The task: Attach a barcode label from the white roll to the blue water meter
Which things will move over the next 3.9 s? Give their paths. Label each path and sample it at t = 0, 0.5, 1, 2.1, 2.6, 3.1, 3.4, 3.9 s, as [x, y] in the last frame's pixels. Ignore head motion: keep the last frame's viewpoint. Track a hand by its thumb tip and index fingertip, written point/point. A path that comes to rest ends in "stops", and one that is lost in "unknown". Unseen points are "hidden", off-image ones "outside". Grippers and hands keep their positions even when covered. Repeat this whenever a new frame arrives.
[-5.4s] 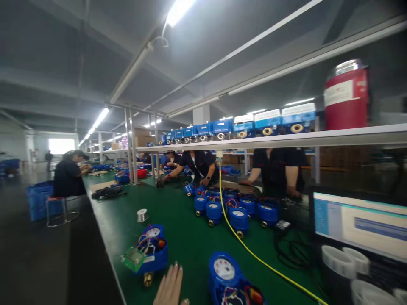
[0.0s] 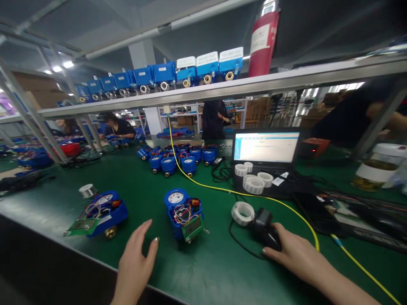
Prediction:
black handheld barcode scanner: [267, 232] [270, 240] hidden [282, 235] stops
white barcode label roll: [242, 213] [242, 213] [242, 213] [234, 230] [256, 283] [237, 261] [237, 259] [247, 260]
left hand: [156, 237]/[151, 221] [179, 240]/[183, 222] [177, 218]/[174, 217] unknown
right hand: [267, 247]/[269, 232] [272, 250]/[265, 265] unknown

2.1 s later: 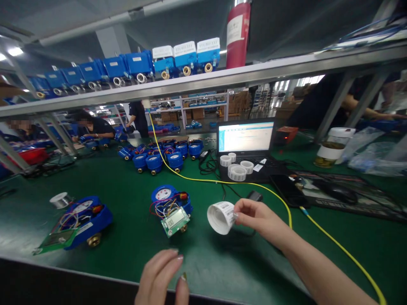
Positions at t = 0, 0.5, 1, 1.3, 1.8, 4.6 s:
white barcode label roll: [221, 218] [242, 261] [225, 245] [225, 243] [234, 242] [201, 195]
right hand: [233, 216]/[235, 215] [255, 251]/[246, 243] [242, 259]/[241, 253] [236, 255]/[234, 254] [246, 250]/[245, 254] [210, 198]/[207, 193]

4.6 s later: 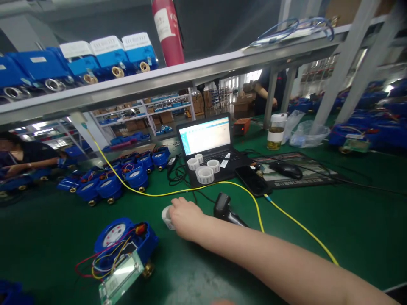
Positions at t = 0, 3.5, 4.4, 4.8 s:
white barcode label roll: [193, 164] [159, 261] outside outside
right hand: [176, 221]/[173, 215] [177, 254]/[186, 256] outside outside

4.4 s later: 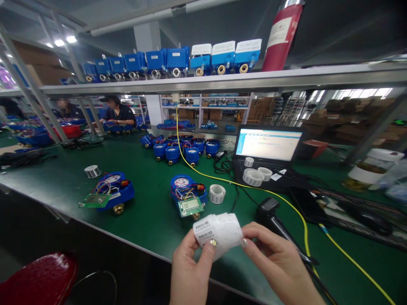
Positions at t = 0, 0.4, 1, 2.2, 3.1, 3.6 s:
white barcode label roll: [218, 233] [222, 230] [229, 231] [228, 228] [228, 233] [226, 232]
left hand: [216, 238]/[214, 227] [218, 234]/[212, 225] [228, 237]/[222, 227] [224, 230]/[215, 225] [226, 236]/[222, 229] [224, 233]/[219, 229]
right hand: [239, 241]/[233, 241] [250, 237]/[243, 238] [245, 241]/[243, 249] [252, 235]/[250, 240] [242, 241]/[237, 243] [241, 240]/[234, 241]

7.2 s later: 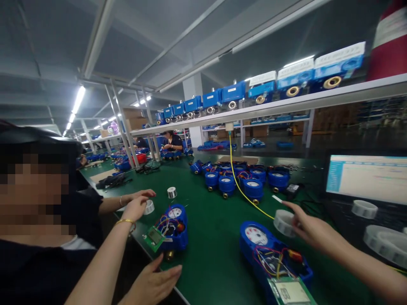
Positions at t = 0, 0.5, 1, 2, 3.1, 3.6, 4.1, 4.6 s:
white barcode label roll: [286, 223] [200, 215] stops
white barcode label roll: [148, 207] hidden hidden hidden [187, 180] hidden hidden hidden
bunch of white label rolls: [385, 240] [385, 240] [385, 240] [376, 228] [373, 221] [252, 203] [174, 191] [174, 191]
small white barcode label: [277, 199] [257, 170] outside hidden hidden hidden outside [332, 290]
right hand: [293, 227]/[283, 203] [270, 198]/[260, 174] outside unknown

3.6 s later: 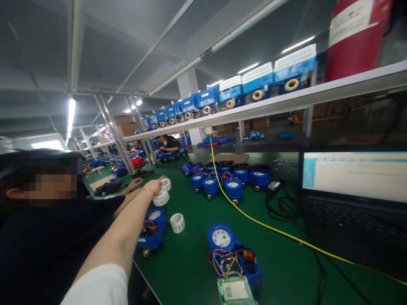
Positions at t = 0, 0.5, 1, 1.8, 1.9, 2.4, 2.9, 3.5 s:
bunch of white label rolls: [227, 206] [158, 198] stops
blue water meter with circuit board: [233, 263] [233, 263] [232, 259] [231, 257] [231, 256] [231, 256] [230, 257] [229, 253]
small white barcode label: hidden [367, 294] [267, 288] [245, 280] [244, 280] [244, 279] hidden hidden

